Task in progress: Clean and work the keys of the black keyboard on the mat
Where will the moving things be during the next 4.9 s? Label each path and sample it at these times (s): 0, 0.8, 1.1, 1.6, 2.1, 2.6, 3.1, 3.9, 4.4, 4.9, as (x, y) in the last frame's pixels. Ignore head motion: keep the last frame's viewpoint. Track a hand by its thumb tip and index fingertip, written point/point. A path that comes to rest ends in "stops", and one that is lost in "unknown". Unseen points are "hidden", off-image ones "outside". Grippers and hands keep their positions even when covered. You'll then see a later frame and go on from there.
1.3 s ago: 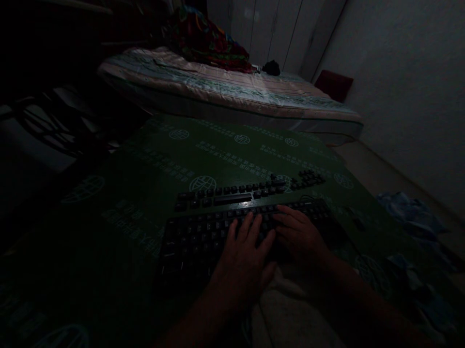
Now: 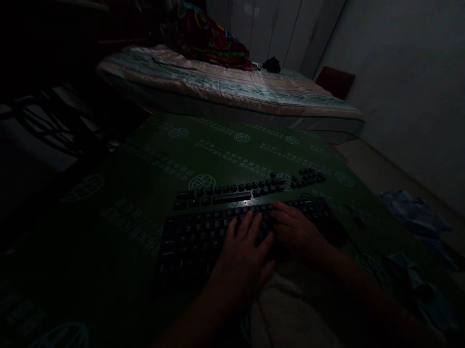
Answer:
right hand: (276, 231)/(271, 233) (280, 244)/(270, 236) (282, 241)/(275, 232) (276, 242)/(273, 233) (307, 233)/(302, 221) (305, 221)/(300, 213) (286, 182)/(281, 180) (274, 176)/(272, 178) (275, 174)/(272, 177) (274, 175)/(270, 173)

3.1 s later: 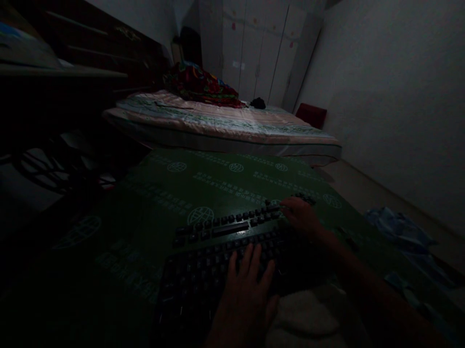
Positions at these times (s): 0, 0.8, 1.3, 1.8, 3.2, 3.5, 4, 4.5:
black keycap: (267, 203) (266, 205) (266, 205) (267, 204) (279, 240) (278, 241) (279, 242) hidden
right hand: (283, 210)/(278, 207) (272, 203)/(269, 205) (272, 201)/(269, 204) (271, 202)/(268, 200) (285, 258)/(284, 261) (284, 257)/(284, 262) (284, 257)/(285, 262) (286, 271)/(280, 262)

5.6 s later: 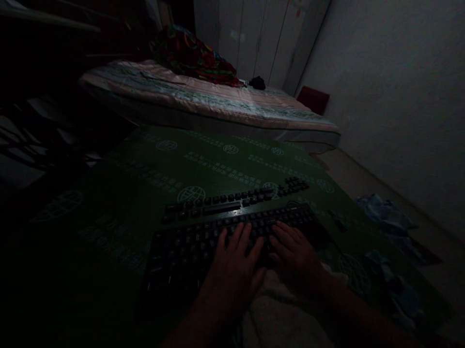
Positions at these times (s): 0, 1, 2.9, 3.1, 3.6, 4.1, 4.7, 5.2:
black keycap: hidden hidden hidden hidden hidden (282, 182) (294, 196) (301, 211)
left hand: (265, 267)/(262, 241) (265, 267)/(260, 240) (249, 263)/(255, 240) (249, 263)/(255, 240) (250, 266)/(256, 241) (250, 266)/(256, 241) (254, 264)/(258, 239) (253, 262)/(258, 239)
right hand: (273, 251)/(269, 241) (307, 243)/(301, 232) unknown

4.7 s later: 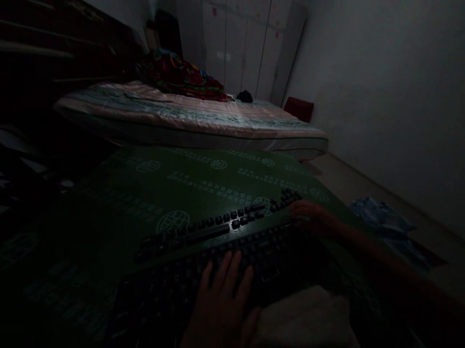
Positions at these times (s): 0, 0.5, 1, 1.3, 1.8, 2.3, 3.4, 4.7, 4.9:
black keycap: (290, 213) (298, 229) (295, 229) (295, 230) (295, 228) hidden hidden hidden hidden
right hand: (296, 223)/(291, 222) (306, 246)/(300, 246) (304, 248)/(299, 247) (304, 248)/(299, 248) (304, 249)/(300, 248) (307, 257)/(299, 250) (306, 258)/(300, 249) (320, 231)/(313, 228) (317, 230)/(310, 229)

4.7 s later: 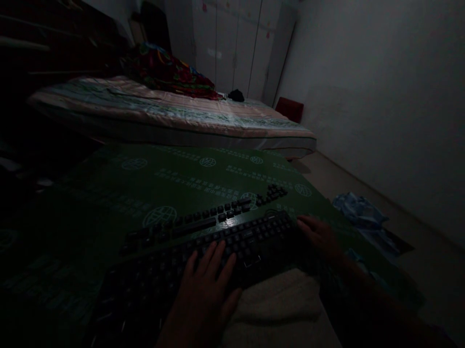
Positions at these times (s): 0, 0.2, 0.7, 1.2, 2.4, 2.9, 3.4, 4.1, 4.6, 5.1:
black keycap: hidden hidden hidden hidden hidden hidden hidden (265, 190) (280, 209) (278, 221)
left hand: (231, 285)/(235, 258) (231, 285)/(235, 258) (226, 286)/(232, 259) (224, 290)/(230, 261) (222, 291)/(229, 262) (222, 292)/(228, 264) (222, 292)/(229, 264) (224, 293)/(229, 264) (227, 292)/(231, 263) (225, 289)/(231, 261)
right hand: (298, 222)/(294, 220) (295, 222)/(291, 221) (294, 223)/(289, 223) (294, 223)/(289, 225) (275, 187)/(270, 186) (273, 188)/(270, 189) (269, 187)/(267, 187) (267, 188)/(265, 187) (286, 219)/(281, 220) (286, 236)/(283, 237)

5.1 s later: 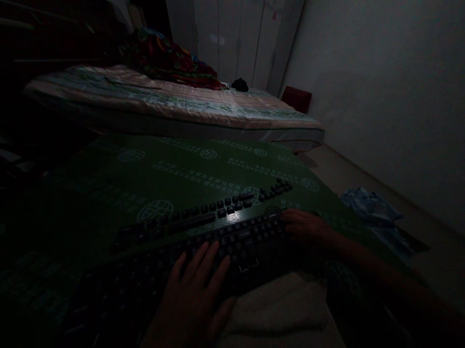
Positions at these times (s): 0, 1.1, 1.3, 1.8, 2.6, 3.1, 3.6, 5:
right hand: (291, 234)/(287, 236) (291, 237)/(288, 237) (292, 236)/(287, 238) (294, 245)/(286, 237) (295, 247)/(289, 238) (303, 239)/(297, 229) (315, 231)/(308, 227) (278, 181)/(281, 182)

